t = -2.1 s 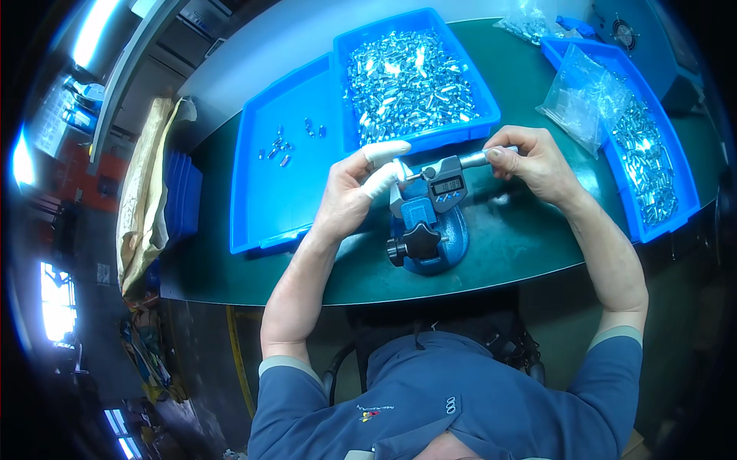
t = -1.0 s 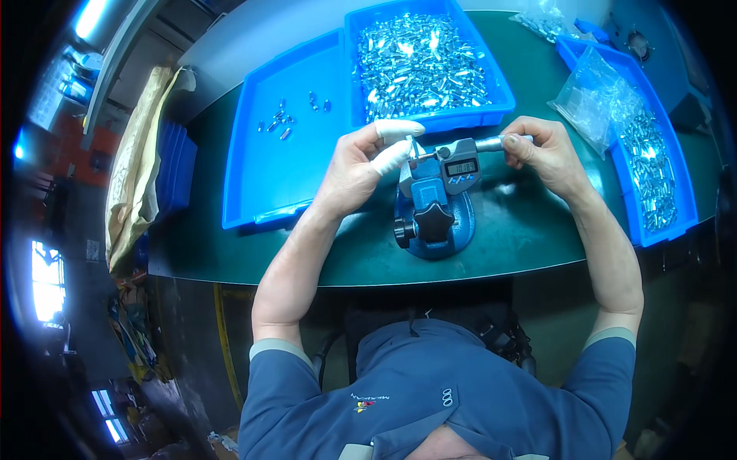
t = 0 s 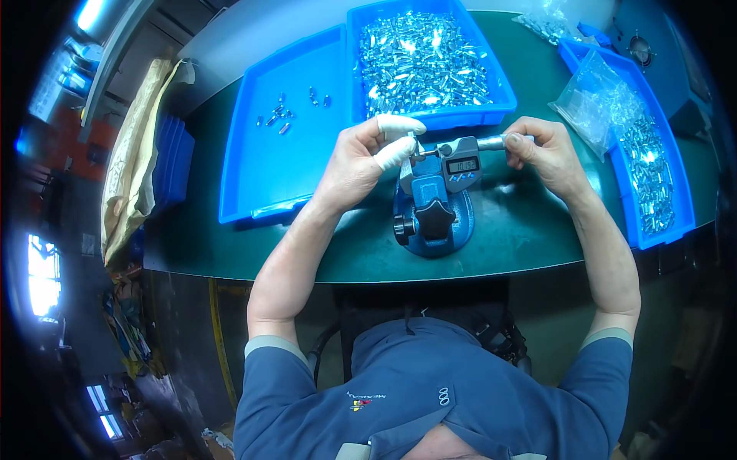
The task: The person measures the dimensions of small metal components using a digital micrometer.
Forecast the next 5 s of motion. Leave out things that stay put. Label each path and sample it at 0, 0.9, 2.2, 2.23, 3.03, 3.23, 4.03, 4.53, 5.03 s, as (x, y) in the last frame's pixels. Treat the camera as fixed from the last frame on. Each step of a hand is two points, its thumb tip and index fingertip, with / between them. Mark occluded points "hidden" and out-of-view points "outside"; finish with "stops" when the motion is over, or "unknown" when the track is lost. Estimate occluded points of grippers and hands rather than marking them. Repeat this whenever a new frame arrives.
left hand: (413, 142)/(418, 129) (410, 141)/(418, 127) (398, 75)/(404, 63) (397, 76)/(404, 64) (408, 147)/(408, 131) (409, 147)/(408, 130) (407, 149)/(407, 130) (406, 146)/(409, 131) (404, 140)/(410, 128)
right hand: (507, 137)/(506, 150) (507, 137)/(506, 150) (496, 148)/(492, 154) (497, 148)/(492, 154) (497, 150)/(496, 156) (498, 149)/(495, 149) (501, 142)/(495, 150) stops

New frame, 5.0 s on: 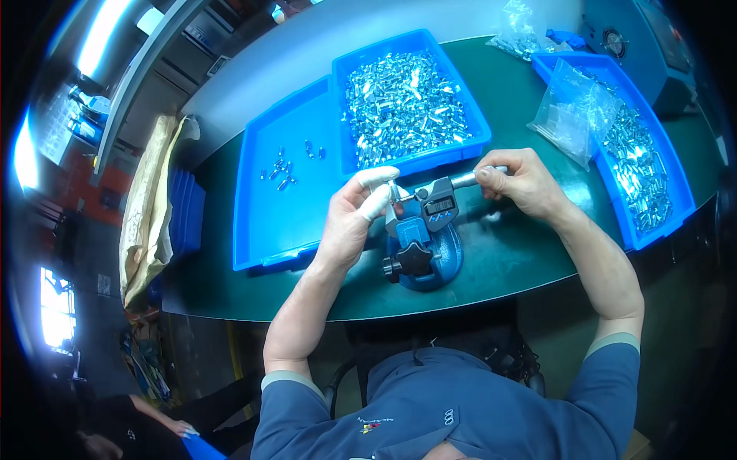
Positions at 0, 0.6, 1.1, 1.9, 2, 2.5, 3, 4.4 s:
small shiny metal component: hidden hidden hidden hidden hidden (375, 122) (368, 166) (401, 189)
left hand: (389, 187)/(394, 174) (390, 187)/(396, 173) (390, 187)/(395, 174) (366, 122)/(358, 114) (370, 123)/(361, 117) (371, 130)/(367, 115) (371, 178)/(367, 152) (400, 197)/(398, 173)
right hand: (478, 171)/(478, 183) (478, 173)/(480, 184) (479, 173)/(478, 181) (474, 179)/(474, 184) (474, 180)/(474, 184) (477, 175)/(475, 181) (492, 161)/(483, 172) (509, 138)/(483, 173)

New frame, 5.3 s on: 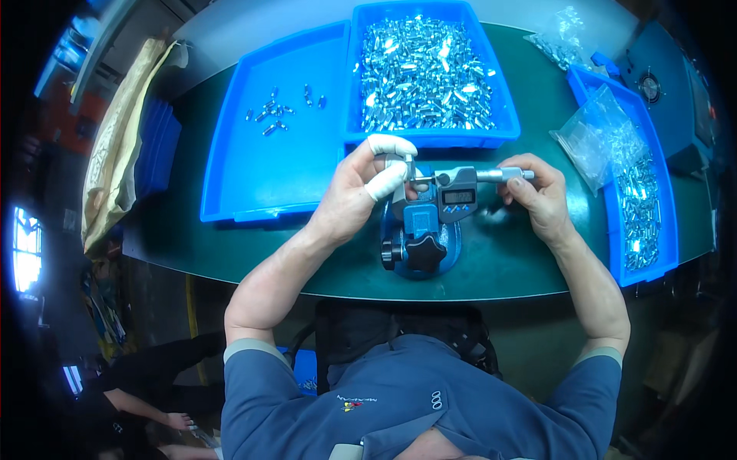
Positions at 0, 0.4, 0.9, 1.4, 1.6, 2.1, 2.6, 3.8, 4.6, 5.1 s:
right hand: (511, 179)/(499, 171) (512, 173)/(501, 176) (514, 169)/(504, 172) (506, 158)/(498, 171) (506, 169)/(499, 172) stops

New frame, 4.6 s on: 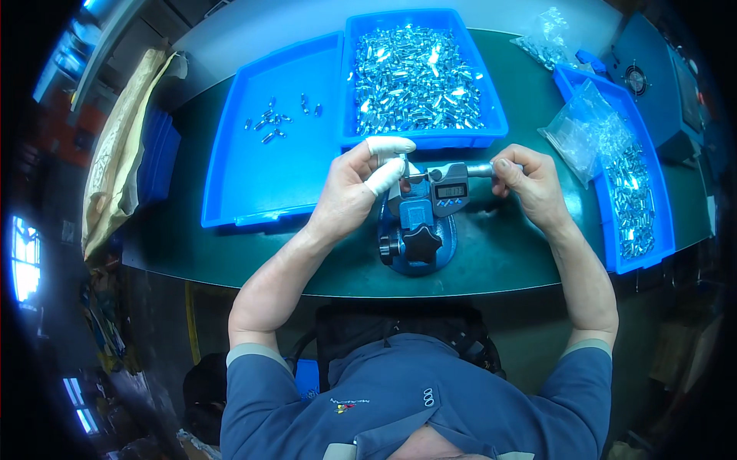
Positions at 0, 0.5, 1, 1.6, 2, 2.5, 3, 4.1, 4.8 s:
small shiny metal component: (407, 167) (405, 166) (351, 115) (300, 73) stops
left hand: (402, 166)/(411, 148) (400, 161)/(409, 145) (307, 87)/(298, 69) (384, 106)/(380, 96) (392, 170)/(398, 150) (393, 170)/(400, 151) (396, 170)/(400, 151) (390, 159)/(397, 146) (295, 107)/(290, 92)
right hand: (499, 160)/(494, 174) (494, 162)/(490, 174) (487, 169)/(483, 170) (488, 175)/(482, 173) (487, 174)/(483, 172) (487, 175)/(483, 170) (493, 168)/(486, 172) (486, 163)/(481, 169) (486, 163)/(480, 162)

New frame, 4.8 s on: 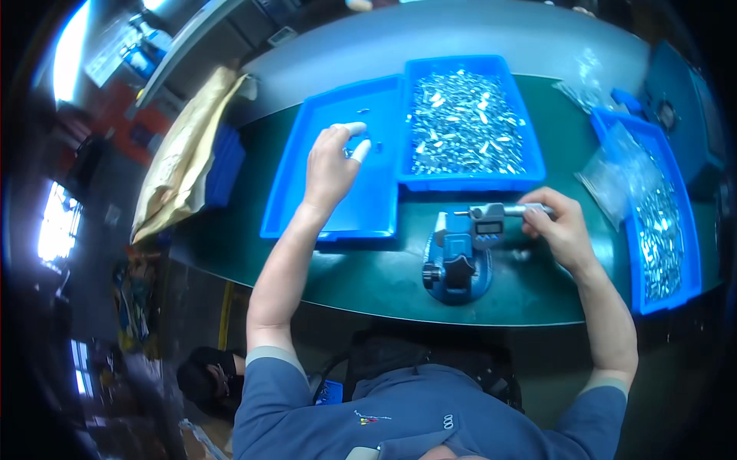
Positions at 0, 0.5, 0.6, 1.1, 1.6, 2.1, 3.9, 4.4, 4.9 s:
small shiny metal component: hidden hidden hidden (445, 179) (453, 205) stops
left hand: (365, 143)/(362, 129) (448, 146)/(447, 137) (447, 146)/(447, 135) (442, 182)/(446, 167) (450, 208)/(453, 191) (450, 212)/(451, 193) (453, 203)/(457, 190) stops

